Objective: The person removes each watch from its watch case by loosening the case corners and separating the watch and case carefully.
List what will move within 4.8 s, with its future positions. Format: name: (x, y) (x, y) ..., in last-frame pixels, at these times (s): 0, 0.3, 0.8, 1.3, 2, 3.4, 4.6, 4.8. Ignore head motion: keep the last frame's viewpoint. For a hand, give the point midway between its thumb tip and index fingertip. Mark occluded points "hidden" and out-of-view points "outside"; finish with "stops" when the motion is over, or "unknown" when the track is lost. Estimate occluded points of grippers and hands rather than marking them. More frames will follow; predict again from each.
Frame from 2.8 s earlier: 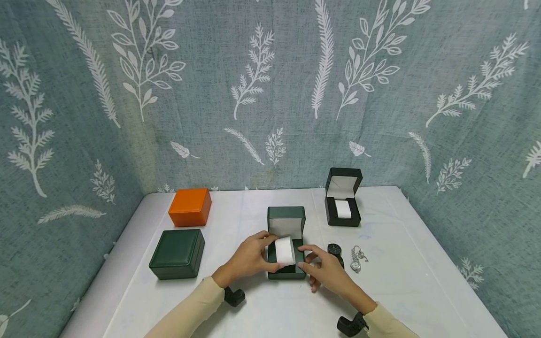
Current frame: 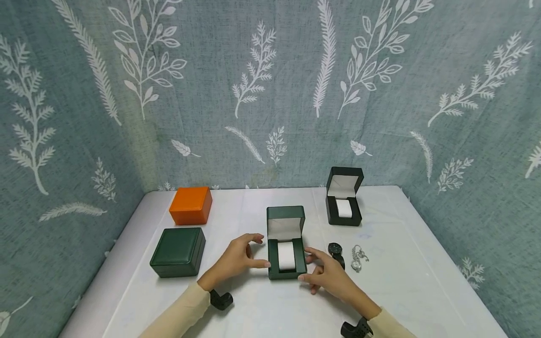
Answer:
green watch box: (286, 243) (286, 243) (285, 229) (291, 203) (299, 196) stops
white watch cushion: (287, 255) (287, 255) (286, 242) (292, 216) (300, 207) stops
left hand: (261, 250) (263, 253) (264, 240) (271, 215) (281, 205) (276, 214) (245, 243) (226, 233)
right hand: (294, 260) (295, 260) (294, 245) (298, 218) (305, 210) (305, 217) (281, 254) (271, 256)

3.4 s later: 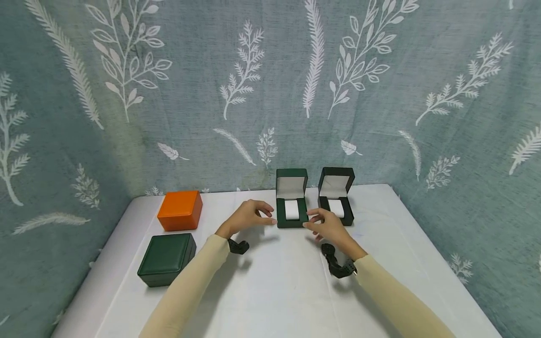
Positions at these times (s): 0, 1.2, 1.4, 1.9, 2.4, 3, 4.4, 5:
green watch box: (167, 259) (167, 259) (167, 259) (167, 259) (167, 259) (167, 259) (169, 260) (184, 254)
left hand: (268, 216) (237, 247) (217, 239) (155, 231) (130, 248) (136, 257) (143, 258) (159, 253)
right hand: (297, 219) (273, 258) (263, 260) (236, 266) (204, 282) (182, 278) (181, 270) (198, 262)

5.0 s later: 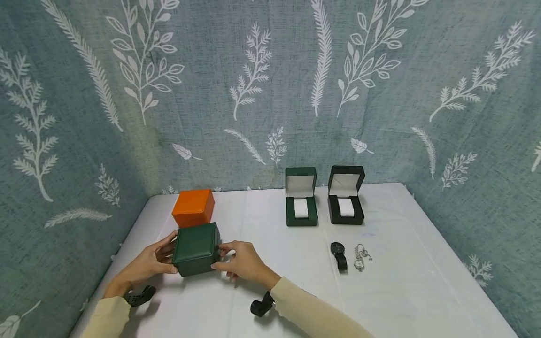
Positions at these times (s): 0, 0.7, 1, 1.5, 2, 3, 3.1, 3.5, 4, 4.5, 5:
green watch box: (196, 249) (234, 246) (252, 249) (273, 257) (278, 262) (277, 262) (276, 262) (276, 261) (277, 260) (277, 259) (277, 253)
left hand: (173, 247) (211, 243) (230, 244) (249, 252) (254, 256) (256, 260) stops
right hand: (208, 257) (246, 253) (263, 258) (282, 267) (288, 272) (285, 255) (285, 255) (282, 254) (283, 246) (284, 241) (286, 225)

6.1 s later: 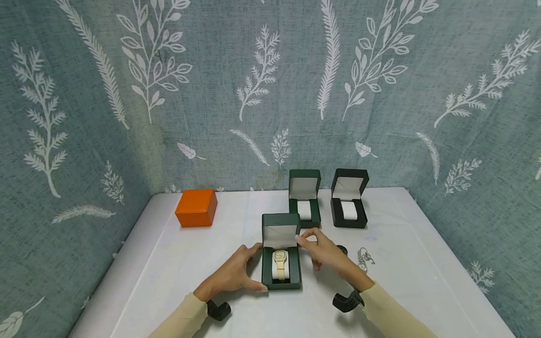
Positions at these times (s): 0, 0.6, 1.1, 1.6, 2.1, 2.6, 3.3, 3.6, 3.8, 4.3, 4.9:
left hand: (258, 263) (258, 263) (257, 260) (266, 264) (270, 264) stops
right hand: (292, 237) (284, 260) stops

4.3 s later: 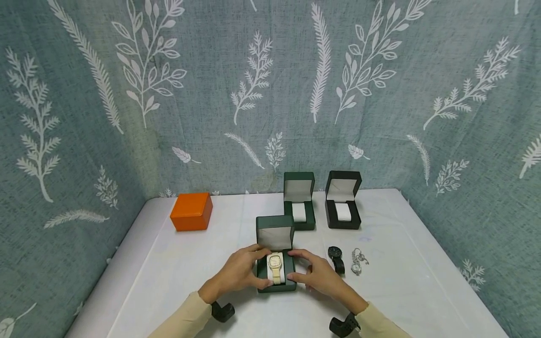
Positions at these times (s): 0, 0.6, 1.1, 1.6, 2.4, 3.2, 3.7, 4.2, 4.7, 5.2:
gold wristwatch: (275, 265) (274, 262) (274, 259) (277, 259) (280, 258) (282, 259) (283, 259) stops
right hand: (280, 263) (280, 263) (280, 264) (270, 260) (270, 258) (271, 262) stops

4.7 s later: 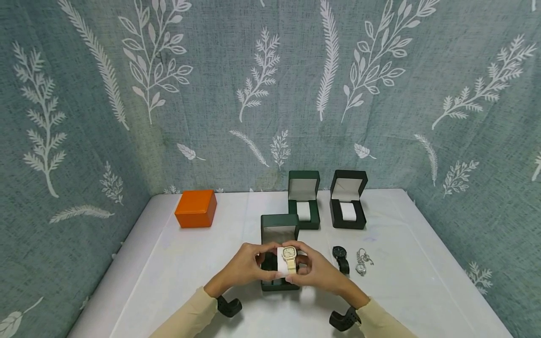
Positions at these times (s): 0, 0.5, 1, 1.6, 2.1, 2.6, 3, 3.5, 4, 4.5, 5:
gold wristwatch: (290, 257) (291, 258) (301, 258) (310, 257) stops
right hand: (277, 260) (278, 261) (290, 258) (299, 258) (304, 258) (306, 259) (312, 263) (310, 267) (308, 265) (294, 264) (285, 265)

